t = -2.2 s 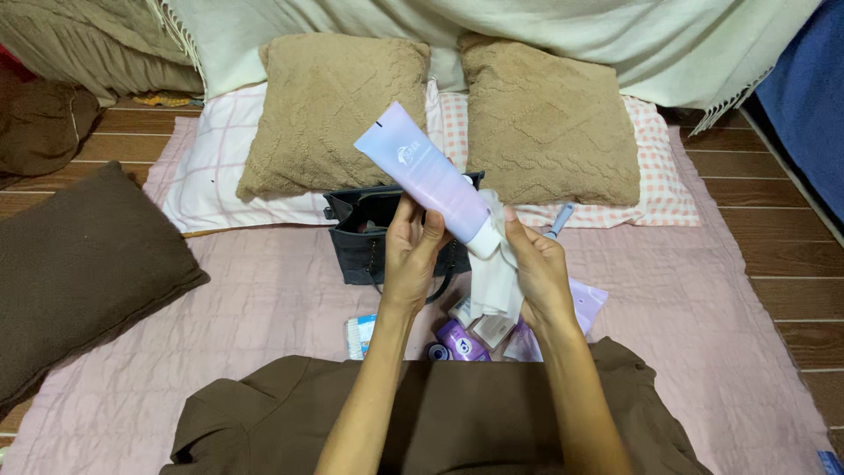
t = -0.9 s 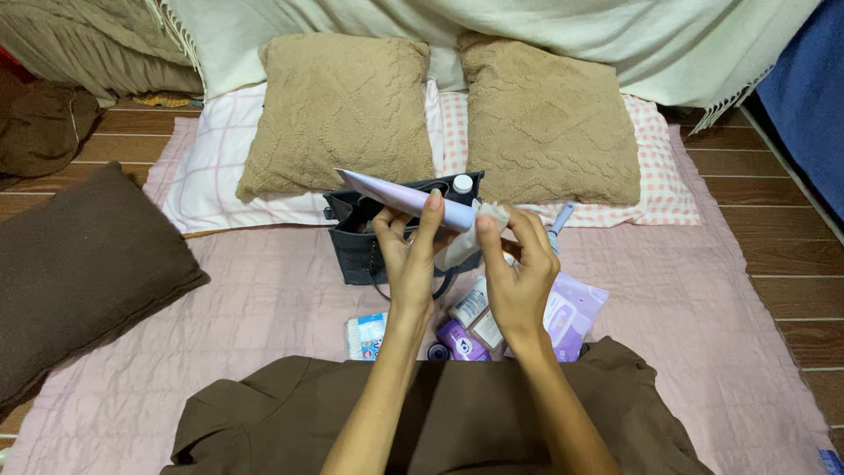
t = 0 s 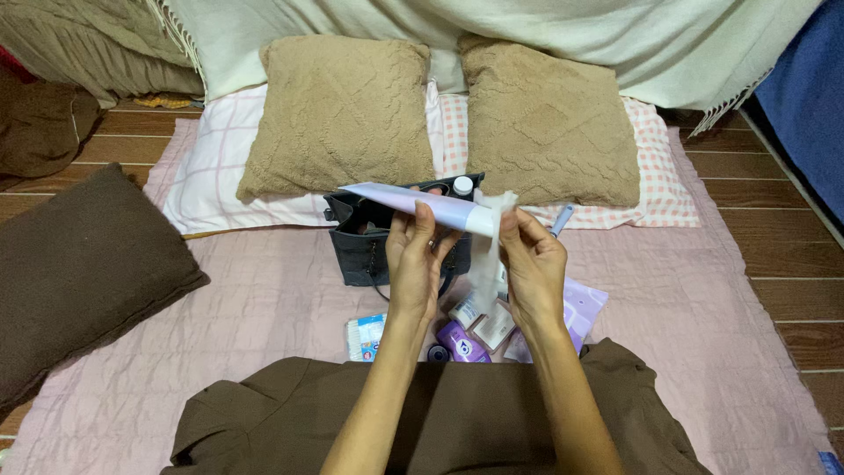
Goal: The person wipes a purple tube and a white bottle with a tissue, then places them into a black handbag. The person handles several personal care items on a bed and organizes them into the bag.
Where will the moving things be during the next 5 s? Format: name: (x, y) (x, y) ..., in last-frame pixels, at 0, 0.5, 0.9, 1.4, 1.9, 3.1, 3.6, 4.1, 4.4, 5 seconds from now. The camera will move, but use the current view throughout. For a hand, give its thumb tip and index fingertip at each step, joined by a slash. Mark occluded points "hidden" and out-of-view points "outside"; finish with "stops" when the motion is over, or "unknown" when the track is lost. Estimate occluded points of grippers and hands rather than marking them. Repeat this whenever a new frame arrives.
purple tube with white cap: (425, 206) (430, 194) (427, 198) (433, 208) (413, 205) (431, 202) (434, 209) (450, 211) (462, 220) (459, 223)
white tissue: (489, 251) (485, 264) (503, 288) (487, 267) (468, 220) (476, 288) (485, 217) (436, 251) (451, 210) (451, 194)
left hand: (419, 205)/(429, 191) (435, 210)/(425, 170) (448, 231)/(424, 165) (449, 226)/(422, 182) (419, 206)/(404, 198) (424, 215)/(425, 196) (404, 218)/(453, 205) (423, 236)/(453, 212) (442, 239)/(459, 214) (440, 234)/(457, 206)
right hand: (507, 216)/(494, 208) (529, 212)/(504, 211) (515, 218)/(477, 228) (516, 220)/(488, 221) (466, 244)/(468, 212) (497, 230)/(489, 232) (492, 230)/(500, 200) (445, 276)/(452, 230) (458, 233)/(470, 186) (458, 211)/(470, 171)

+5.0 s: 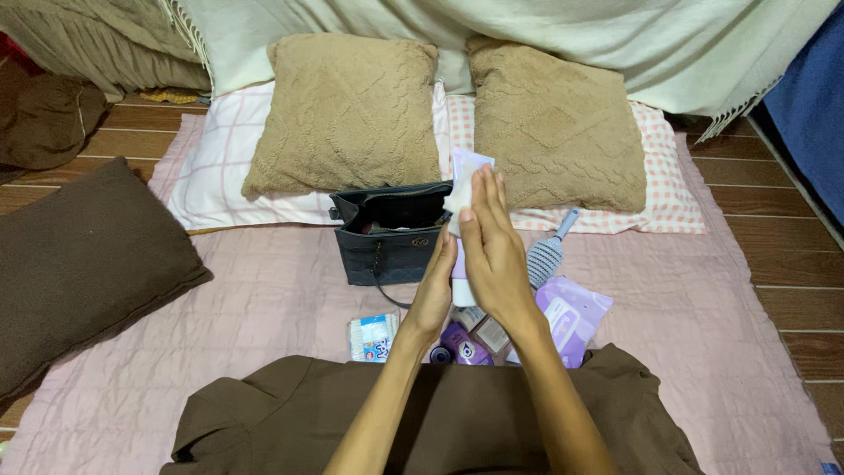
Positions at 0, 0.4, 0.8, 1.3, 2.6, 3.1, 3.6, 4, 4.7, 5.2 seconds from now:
purple tube with white cap: (467, 224) (455, 214) (445, 209) (456, 212) (497, 240) (499, 241) (497, 243) (496, 244) (497, 253) (486, 254)
white tissue: (460, 195) (450, 227) (444, 245) (450, 230) (538, 235) (542, 229) (546, 220) (543, 222) (542, 206) (512, 187)
left hand: (448, 234)/(465, 207) (441, 229)/(459, 201) (419, 220)/(441, 193) (436, 221)/(458, 194) (486, 255)/(492, 222) (492, 262)/(499, 233) (487, 260)/(497, 231) (482, 259)/(493, 231) (487, 269)/(498, 238) (482, 263)/(491, 230)
right hand: (467, 211)/(479, 173) (454, 247)/(466, 202) (450, 274)/(462, 226) (457, 250)/(468, 204) (536, 195)/(536, 178) (535, 192)/(537, 184) (553, 173)/(543, 178) (545, 190)/(536, 208) (529, 180)/(521, 195) (499, 216)/(495, 184)

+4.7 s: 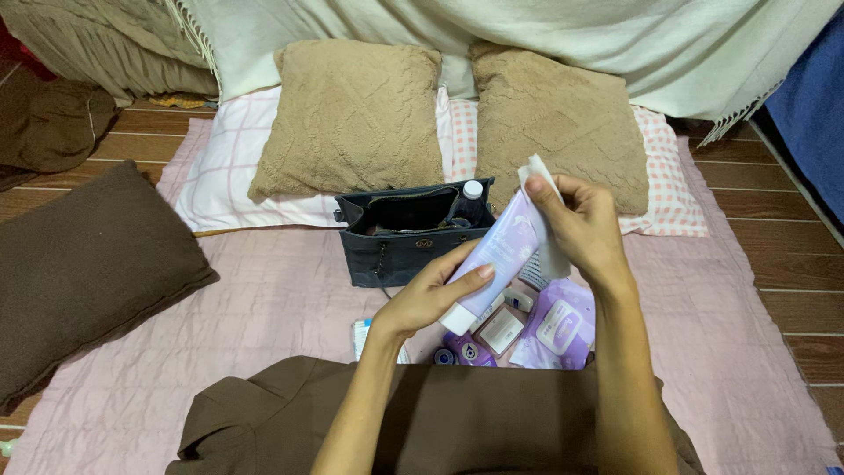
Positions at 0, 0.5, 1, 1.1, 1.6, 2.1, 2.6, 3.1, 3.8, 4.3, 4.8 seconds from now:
purple tube with white cap: (500, 255) (488, 256) (496, 250) (493, 248) (479, 240) (471, 224) (474, 232) (462, 214) (465, 211) (468, 225) (442, 212)
white tissue: (545, 208) (515, 189) (541, 192) (547, 193) (504, 172) (470, 220) (501, 156) (448, 222) (440, 229) (481, 163) (437, 260)
left hand: (490, 271)/(501, 240) (485, 265)/(494, 232) (485, 267)/(494, 236) (479, 261)/(488, 232) (468, 242)/(480, 215) (429, 220)/(470, 205) (442, 223)/(479, 204) (388, 220)/(460, 204) (388, 226)/(457, 209) (438, 225)/(470, 203) (400, 216)/(447, 202)
right hand: (532, 183)/(524, 197) (501, 218)/(498, 186) (540, 165)/(527, 177) (555, 169)/(551, 162) (502, 201)/(500, 178) (467, 248)/(467, 222) (489, 195)/(495, 159) (446, 256)/(451, 211) (444, 265)/(445, 219) (477, 203)/(485, 161) (434, 302)/(440, 249)

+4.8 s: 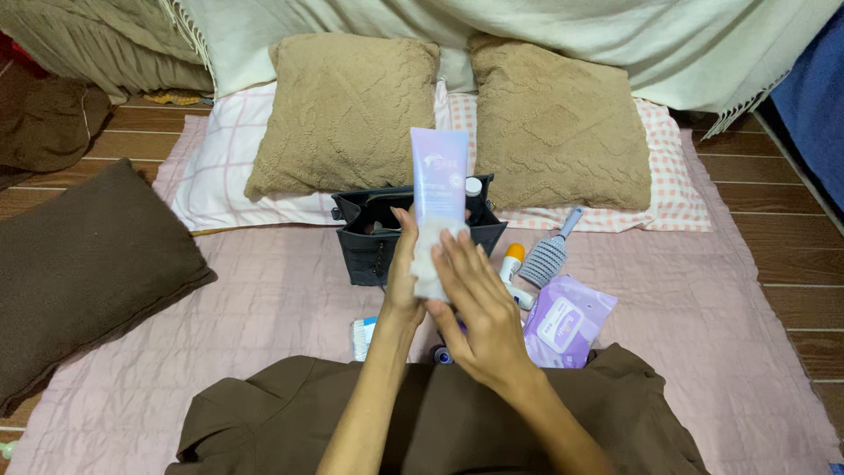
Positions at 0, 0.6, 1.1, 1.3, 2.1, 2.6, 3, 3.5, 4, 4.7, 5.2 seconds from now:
purple tube with white cap: (439, 208) (472, 225) (470, 218) (473, 198) (454, 231) (452, 224) (443, 215) (428, 208) (445, 190) (442, 213) (419, 203)
white tissue: (434, 257) (511, 212) (469, 213) (450, 227) (466, 178) (473, 171) (446, 211) (417, 253) (417, 204) (448, 191) (423, 248)
left hand: (396, 213)/(444, 198) (441, 223)/(462, 206) (459, 227)/(477, 220) (444, 237)/(464, 218) (434, 233)/(466, 246) (420, 225)/(461, 241) (408, 221)/(441, 211) (409, 237)/(421, 207) (412, 238)/(443, 219) (412, 221)/(441, 201) (378, 219)/(413, 191)
right hand: (431, 299)/(437, 246) (480, 231)/(486, 206) (468, 232)/(458, 218) (443, 261)/(460, 210) (440, 212)/(469, 154) (458, 207)/(487, 157) (429, 262)/(454, 200) (404, 308)/(408, 251) (413, 239)/(419, 188) (426, 243)/(451, 189) (428, 282)/(430, 236)

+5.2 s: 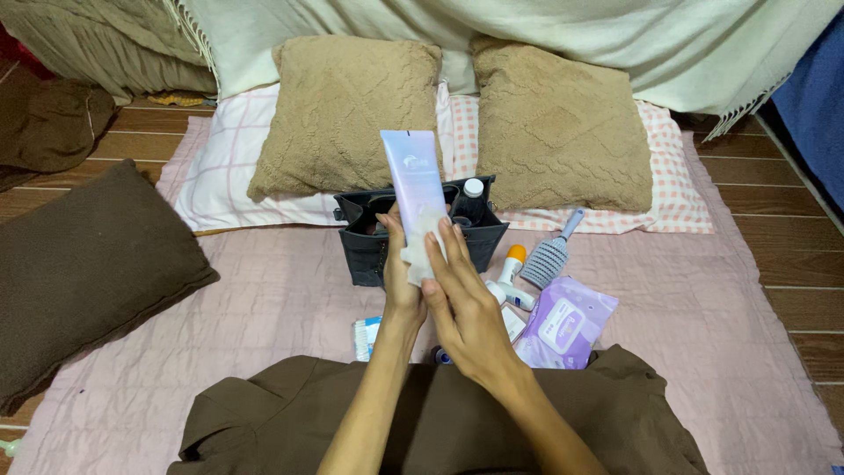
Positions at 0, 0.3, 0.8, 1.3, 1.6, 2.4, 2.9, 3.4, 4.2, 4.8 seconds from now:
white tissue: (423, 248) (432, 254) (471, 292) (476, 260) (476, 236) (466, 226) (473, 240) (471, 272) (460, 229) (472, 239)
left hand: (379, 220)/(414, 192) (374, 217)/(407, 186) (413, 211)/(442, 204) (431, 214)/(411, 191) (426, 210)/(407, 197) (422, 208)/(399, 201) (424, 211)/(412, 190) (401, 211)/(427, 195) (418, 216)/(435, 212) (412, 217)/(408, 216)
right hand: (429, 282)/(431, 236) (441, 282)/(444, 243) (497, 241)/(465, 234) (474, 257)/(478, 234) (482, 254)/(485, 222) (464, 252)/(474, 223) (480, 237)/(477, 222) (505, 233)/(476, 240) (468, 253)/(469, 229) (474, 250)/(482, 221)

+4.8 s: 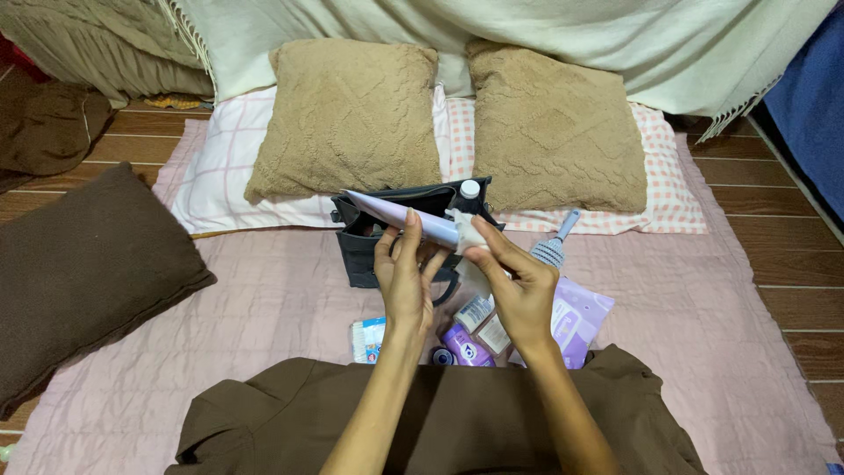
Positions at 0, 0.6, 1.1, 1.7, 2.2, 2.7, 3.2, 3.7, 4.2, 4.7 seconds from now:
purple tube with white cap: (415, 222) (421, 218) (422, 216) (419, 216) (417, 211) (423, 218) (421, 220) (413, 220) (416, 218) (433, 209)
white tissue: (470, 240) (469, 273) (483, 265) (472, 225) (470, 260) (471, 306) (471, 306) (463, 257) (473, 295) (473, 300)
left hand: (409, 219)/(406, 218) (426, 220)/(398, 215) (446, 214)/(396, 209) (436, 216)/(400, 207) (432, 216)/(399, 206) (427, 212)/(409, 207) (403, 210)/(405, 208) (396, 209)/(398, 208) (407, 213)/(403, 210) (434, 216)/(420, 205)
right hand: (471, 252)/(479, 223) (491, 249)/(497, 226) (492, 252)/(504, 225) (471, 252)/(478, 221) (467, 259)/(486, 223) (490, 245)/(465, 259) (497, 246)/(465, 264) (470, 285)/(473, 260) (479, 261)/(479, 237) (503, 254)/(473, 266)

